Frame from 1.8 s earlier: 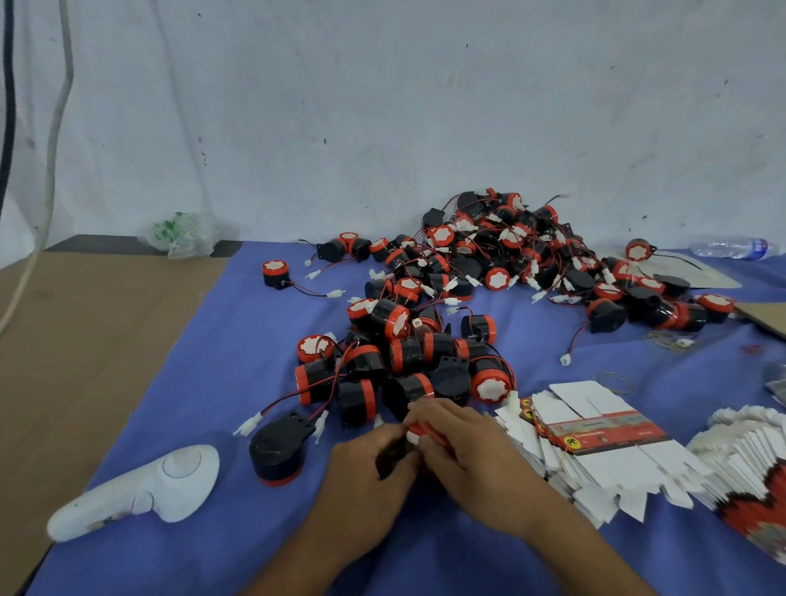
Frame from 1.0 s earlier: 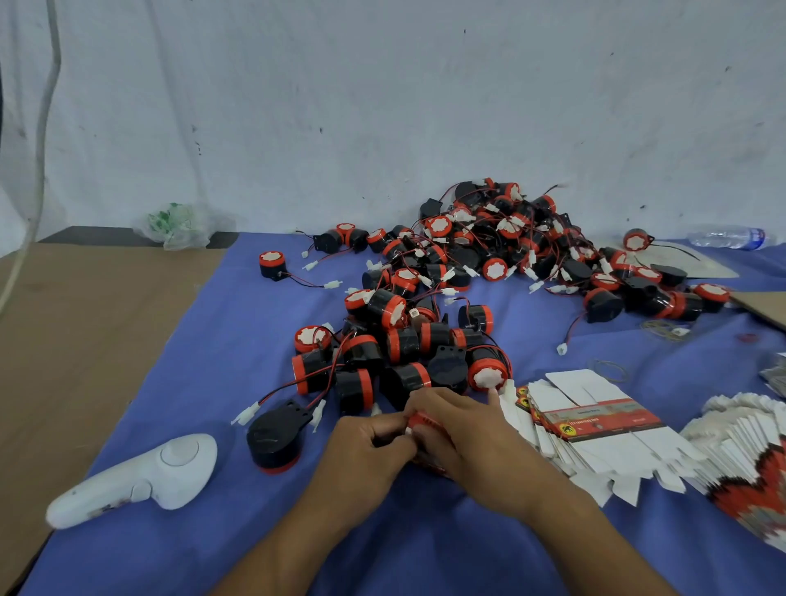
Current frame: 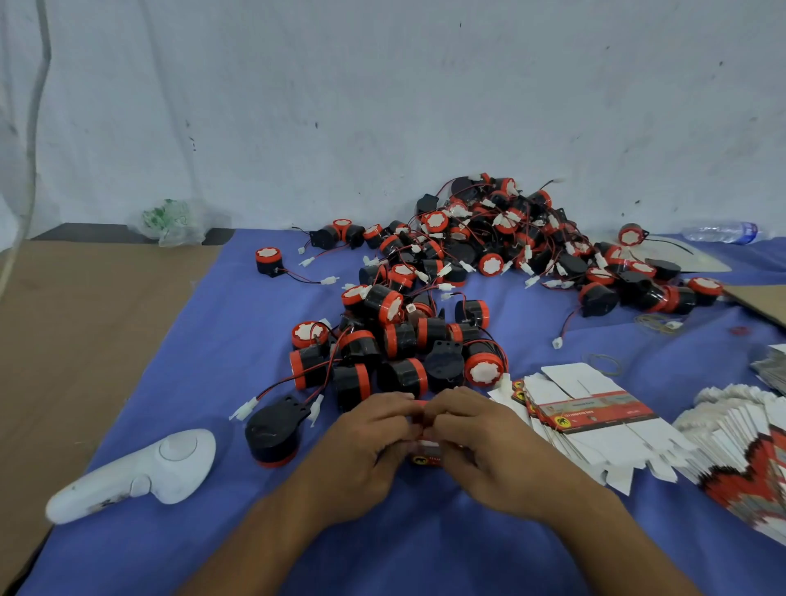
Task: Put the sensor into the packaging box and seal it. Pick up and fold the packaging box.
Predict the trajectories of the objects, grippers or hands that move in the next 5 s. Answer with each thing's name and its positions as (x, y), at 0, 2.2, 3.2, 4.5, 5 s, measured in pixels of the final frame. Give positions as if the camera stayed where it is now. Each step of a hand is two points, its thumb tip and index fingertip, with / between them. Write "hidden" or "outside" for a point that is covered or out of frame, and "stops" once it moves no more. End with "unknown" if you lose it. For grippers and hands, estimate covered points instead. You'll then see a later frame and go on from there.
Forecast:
red and white packaging box: hidden hidden (638, 390) (398, 411) (418, 421)

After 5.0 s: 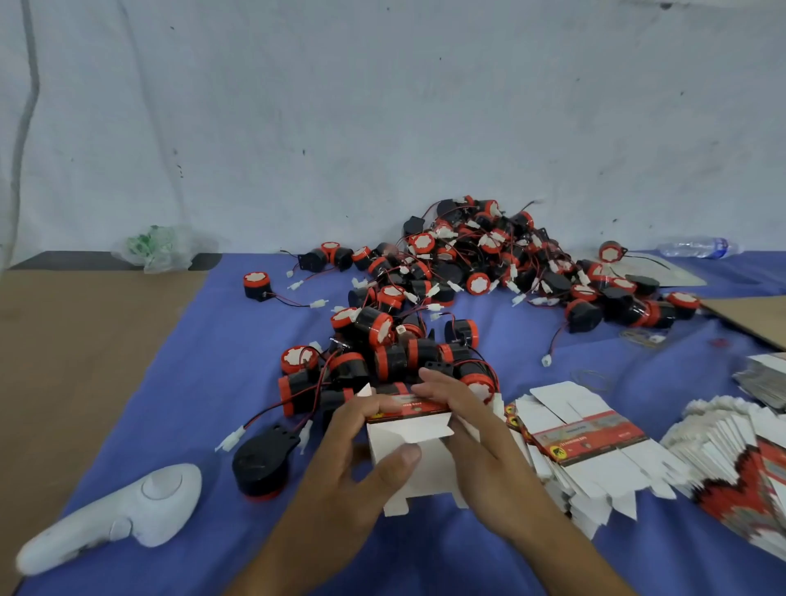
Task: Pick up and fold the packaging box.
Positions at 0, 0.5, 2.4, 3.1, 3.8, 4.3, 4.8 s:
red and white packaging box: (411, 447) (420, 458) (414, 445) (387, 467) (387, 450) (404, 453) (403, 452)
left hand: (422, 449)/(409, 397) (404, 451)/(405, 396) (437, 553)/(414, 382) (373, 422)/(352, 413) (360, 413)/(383, 383) (397, 449)/(393, 393) (361, 414)/(382, 376)
right hand: (444, 420)/(408, 389) (439, 469)/(410, 386) (390, 441)/(409, 383) (397, 458)/(422, 457) (411, 429)/(392, 416) (444, 407)/(401, 413) (424, 414)/(392, 416)

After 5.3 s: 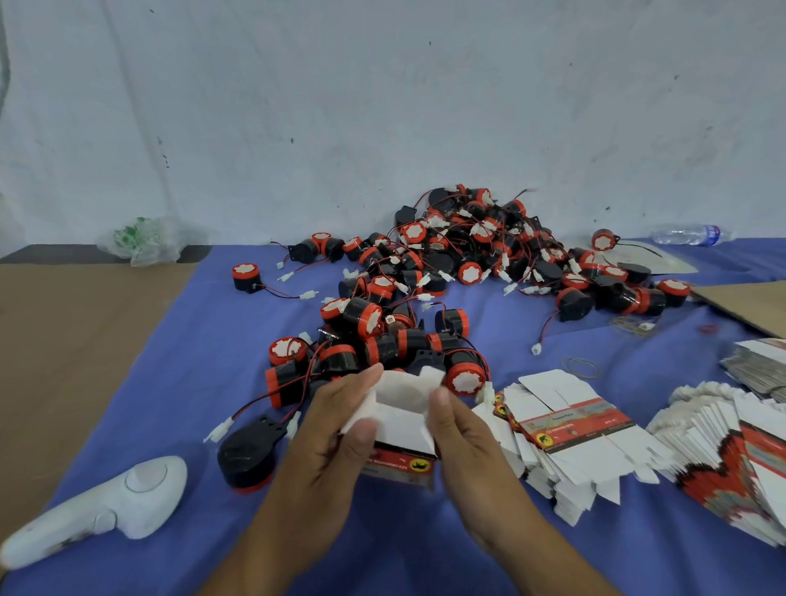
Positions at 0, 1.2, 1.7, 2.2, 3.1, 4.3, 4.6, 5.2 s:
red and white packaging box: (399, 436) (426, 457) (419, 500) (385, 443) (383, 448) (383, 432) (410, 451) (393, 442)
left hand: (374, 417)/(381, 362) (415, 462)/(402, 443) (454, 571)/(459, 445) (417, 478)/(381, 382) (423, 478)/(376, 385) (376, 462)/(361, 451) (403, 476)/(405, 460) (402, 482)/(379, 453)
right hand: (432, 381)/(389, 382) (425, 442)/(427, 369) (406, 478)/(418, 357) (371, 452)/(383, 375) (394, 423)/(389, 363) (379, 461)/(411, 477) (445, 419)/(442, 421) (443, 409)/(459, 441)

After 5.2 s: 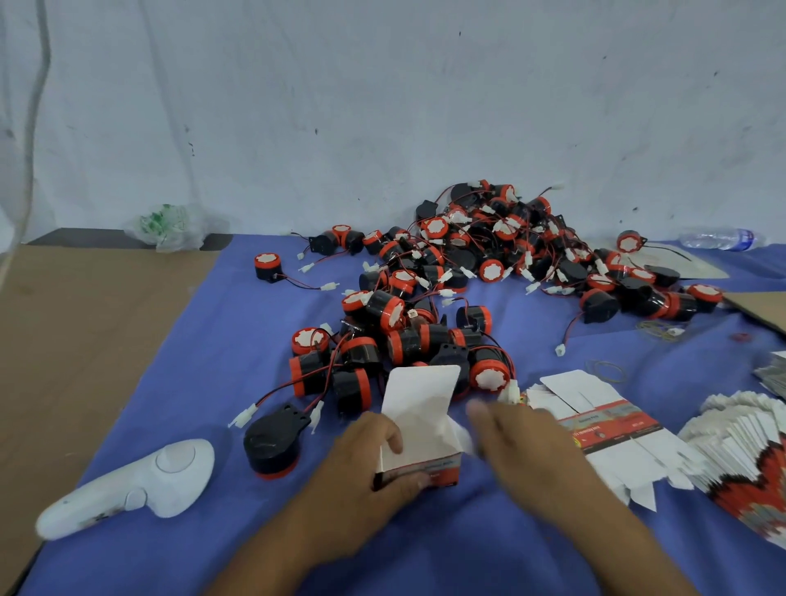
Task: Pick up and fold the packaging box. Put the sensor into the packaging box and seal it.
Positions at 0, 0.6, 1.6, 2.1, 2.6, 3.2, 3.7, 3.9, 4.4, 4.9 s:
red and white packaging box: (419, 436) (406, 460) (402, 438) (397, 422) (403, 431) (406, 445) (406, 454) (405, 438) (406, 427) (417, 418)
black and red round sensor: (450, 359) hidden (415, 395) (411, 431) (423, 441) (414, 449) (416, 443) (409, 444) (411, 434) (426, 419)
left hand: (428, 477)/(405, 447) (392, 527)/(399, 434) (407, 488)/(383, 425) (403, 477)/(384, 419) (399, 467)/(404, 426) (406, 437)/(410, 444) (402, 439)/(398, 445) (391, 424)/(383, 422) (386, 440)/(397, 418) (421, 450)/(409, 453)
right hand: (469, 406)/(485, 439) (392, 357)/(433, 374) (424, 424)/(403, 371) (414, 458)/(400, 429) (404, 439)/(409, 439) (401, 405)/(403, 377) (415, 401)/(397, 387) (398, 428)/(389, 425) (381, 478)/(386, 473) (441, 409)/(460, 379)

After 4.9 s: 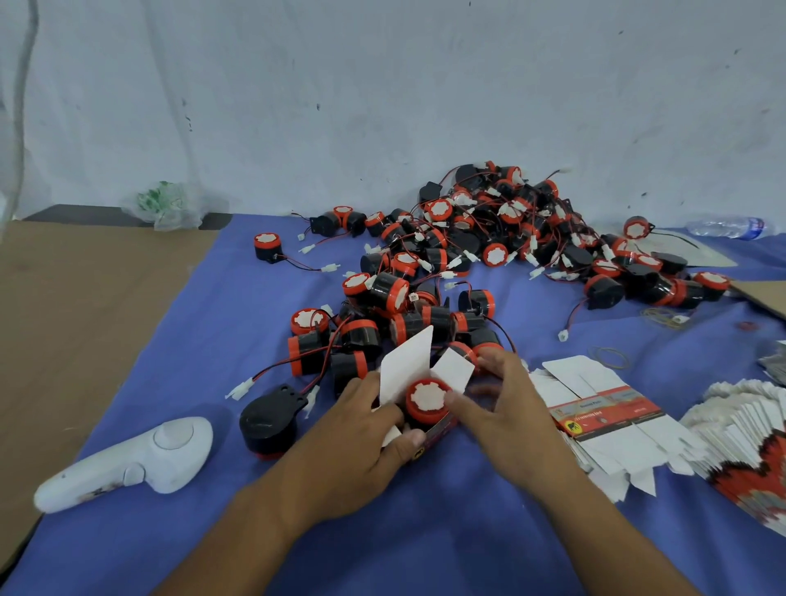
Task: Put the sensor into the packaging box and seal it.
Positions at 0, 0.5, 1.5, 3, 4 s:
red and white packaging box: (418, 399) (407, 391) (403, 385) (414, 428) (403, 415)
left hand: (421, 431)/(408, 434) (405, 418)/(371, 374) (408, 409)/(404, 379) (400, 424)/(412, 383) (378, 420)/(394, 401)
right hand: (442, 391)/(462, 361) (427, 409)/(441, 395) (416, 406)/(409, 404) (415, 423)/(405, 389) (413, 417)/(401, 398)

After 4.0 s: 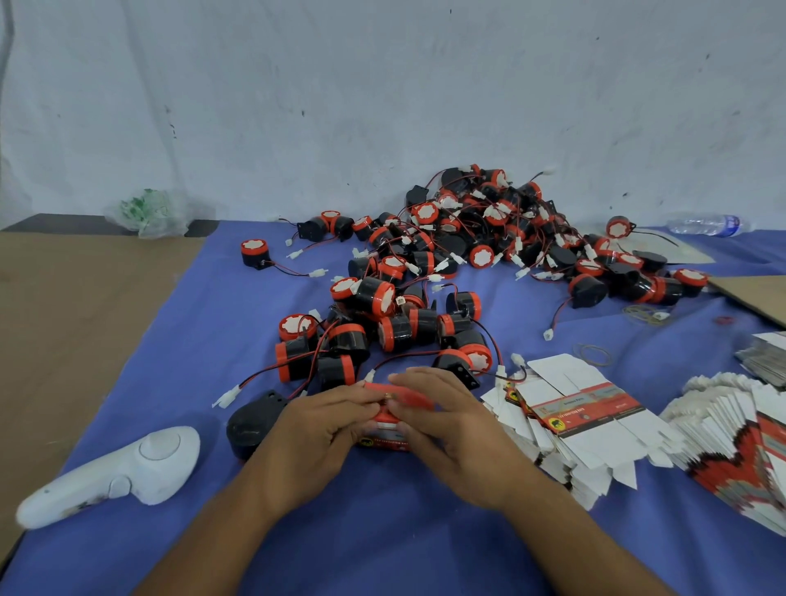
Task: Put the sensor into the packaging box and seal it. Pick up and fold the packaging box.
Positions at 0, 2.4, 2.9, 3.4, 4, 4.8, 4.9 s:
red and white packaging box: (589, 410) (582, 409) (607, 438) (475, 354) (391, 394) (383, 365) (392, 371)
left hand: (367, 424)/(382, 404) (379, 424)/(386, 424) (383, 422)/(388, 425) (393, 412)/(378, 355) (429, 438)/(383, 339) (378, 400)/(356, 327) (378, 395)/(363, 329)
right hand: (400, 419)/(388, 402) (623, 482)/(604, 413) (645, 441)/(637, 447) (525, 353)/(515, 362) (404, 413)/(376, 384) (402, 401)/(396, 357) (419, 388)/(419, 345)

